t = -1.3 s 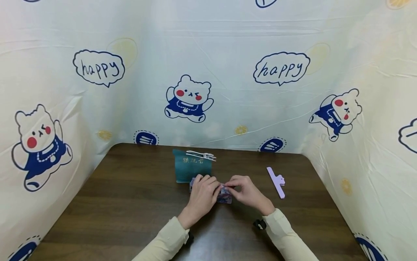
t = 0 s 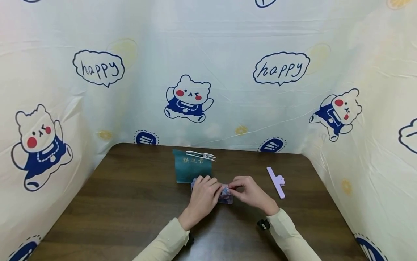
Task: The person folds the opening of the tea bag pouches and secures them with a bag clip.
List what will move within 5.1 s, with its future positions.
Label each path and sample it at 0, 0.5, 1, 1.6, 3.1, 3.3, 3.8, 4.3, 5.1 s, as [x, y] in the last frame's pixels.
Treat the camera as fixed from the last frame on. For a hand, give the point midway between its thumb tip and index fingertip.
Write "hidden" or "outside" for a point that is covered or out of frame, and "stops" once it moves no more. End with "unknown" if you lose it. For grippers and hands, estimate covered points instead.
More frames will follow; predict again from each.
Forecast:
left hand: [218, 189] [217, 188] [213, 186] [208, 184] stops
right hand: [221, 193] [220, 192] [221, 190] [221, 190] [212, 189] [213, 188] [213, 188] [216, 189] [222, 189]

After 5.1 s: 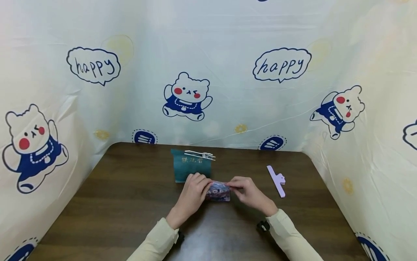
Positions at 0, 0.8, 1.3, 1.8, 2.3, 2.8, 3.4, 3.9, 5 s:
lavender bag clip: [277, 181] [277, 181] [277, 181] [277, 181] [277, 180] [276, 182] [258, 178] [243, 179] [237, 182]
right hand: [222, 189] [223, 190] [237, 182] [261, 168] [273, 176] [269, 176] [252, 176] [239, 179] [233, 181]

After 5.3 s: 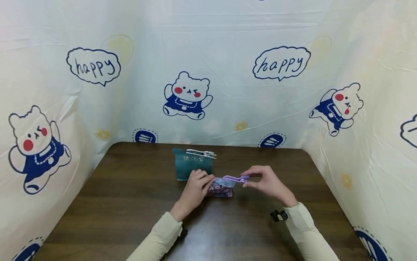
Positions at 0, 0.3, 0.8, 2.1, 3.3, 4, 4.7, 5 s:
lavender bag clip: [239, 180] [239, 179] [239, 179] [236, 181] [227, 179] [220, 178] stops
right hand: [237, 182] [237, 182] [237, 181] [233, 182] [224, 178] [217, 177] stops

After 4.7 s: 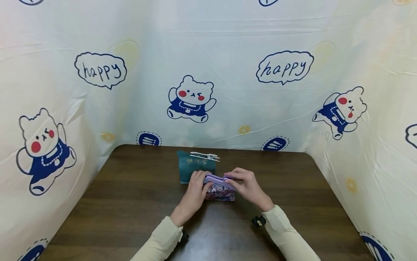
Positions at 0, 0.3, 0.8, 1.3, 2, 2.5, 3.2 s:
purple patterned tea pouch: [218, 191] [218, 191] [217, 192] [217, 192] [219, 192] [228, 189] [244, 175]
lavender bag clip: [222, 181] [222, 180] [222, 180] [223, 179] [225, 180] [234, 175] [250, 162]
left hand: [207, 179] [206, 179] [205, 180] [206, 182] [206, 182] [218, 177] [236, 162]
right hand: [219, 180] [219, 178] [220, 179] [221, 178] [219, 181] [226, 178] [244, 164]

